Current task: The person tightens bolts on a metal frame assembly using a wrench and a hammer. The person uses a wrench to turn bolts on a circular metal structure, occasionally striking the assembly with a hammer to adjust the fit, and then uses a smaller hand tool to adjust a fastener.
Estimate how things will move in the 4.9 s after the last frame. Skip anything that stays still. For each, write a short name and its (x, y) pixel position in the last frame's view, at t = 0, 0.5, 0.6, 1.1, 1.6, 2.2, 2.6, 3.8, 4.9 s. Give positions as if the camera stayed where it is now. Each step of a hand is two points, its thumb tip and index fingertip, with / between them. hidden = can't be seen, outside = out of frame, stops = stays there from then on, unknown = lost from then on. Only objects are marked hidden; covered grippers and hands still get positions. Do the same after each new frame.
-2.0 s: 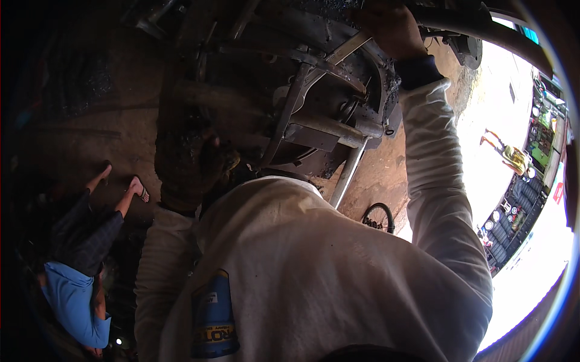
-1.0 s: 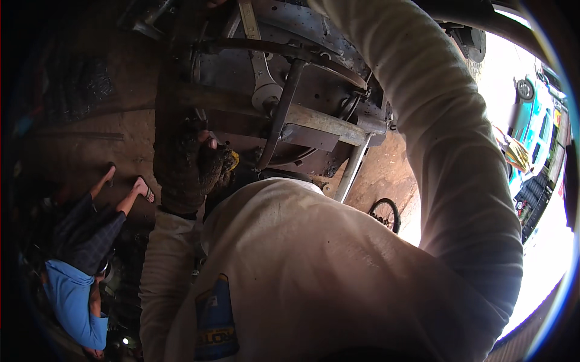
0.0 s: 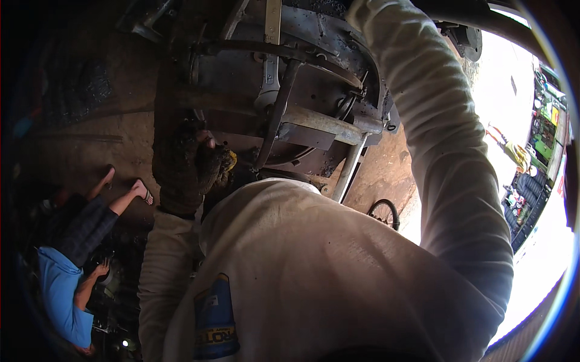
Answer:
large silver open-end wrench: (272, 47) (277, 49) (273, 48) (290, 45) (330, 82) (342, 43) (347, 58) stops
left hand: (213, 142)/(209, 128) (209, 140)/(205, 130) (210, 141)/(204, 132) (208, 139)/(204, 128) (210, 141)/(208, 129) (219, 132)/(211, 121) (168, 120)/(163, 112) outside outside
right hand: outside outside outside outside (363, 52)/(352, 44) (377, 54)/(381, 43) (388, 107)/(400, 98) (292, 216)/(304, 211) (274, 164)/(268, 152)

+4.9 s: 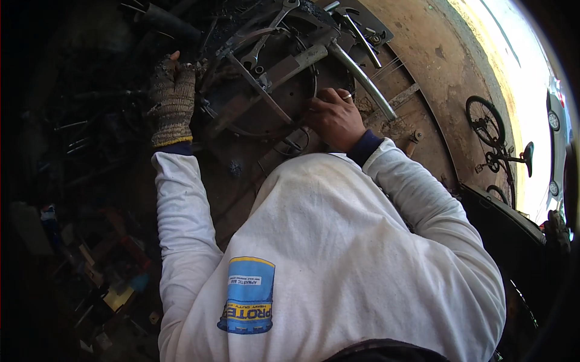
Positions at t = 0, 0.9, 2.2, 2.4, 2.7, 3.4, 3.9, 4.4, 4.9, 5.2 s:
metal locking pliers: hidden hidden (344, 50) (348, 50) (410, 37) (408, 132) (329, 132) (295, 153) (304, 155) (299, 157)
left hand: (190, 67)/(184, 55) (271, 143)/(269, 129) (272, 161)/(258, 146) (276, 151)/(259, 135) (280, 145)/(265, 129) (182, 64)/(172, 55) (255, 156)/(258, 136) (291, 174)/(308, 160) (302, 174)/(310, 157) (296, 179)/(302, 156)
right hand: (316, 124)/(303, 121) (381, 171)/(385, 169) (343, 70)/(346, 70) (350, 56)/(356, 58) (420, 56)/(418, 68) (409, 165)/(400, 170) (357, 177)/(347, 195) (295, 196)/(302, 180) (306, 188)/(306, 172) (295, 181)/(291, 183)

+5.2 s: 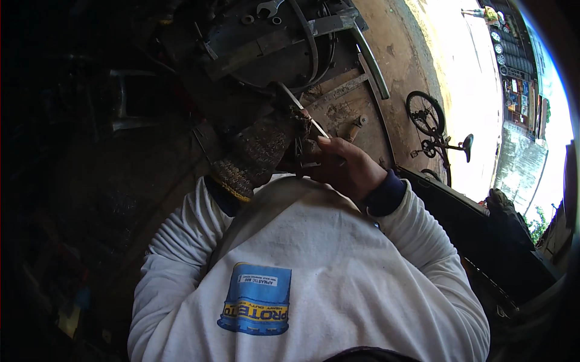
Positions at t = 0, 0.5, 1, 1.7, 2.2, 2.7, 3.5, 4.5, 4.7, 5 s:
metal locking pliers: (302, 119) (307, 124) (300, 125) (324, 121) (312, 102) (306, 100) (309, 125) (306, 125) (308, 126) (309, 129)
left hand: (290, 145)/(300, 119) (295, 146)/(305, 121) (288, 127)/(303, 105) (301, 127)/(321, 112) (320, 113)/(314, 92) (315, 117)/(314, 97) (288, 138)/(302, 127) (270, 121)/(308, 112) (288, 128)/(310, 118) (288, 142)/(300, 133)
right hand: (319, 139)/(296, 146) (326, 136)/(293, 148) (317, 134)/(286, 149) (354, 129)/(342, 172) (365, 149)/(352, 161) (373, 143)/(344, 135) (328, 140)/(297, 152) (315, 148)/(295, 149) (310, 166)/(291, 154) (307, 175)/(296, 168)

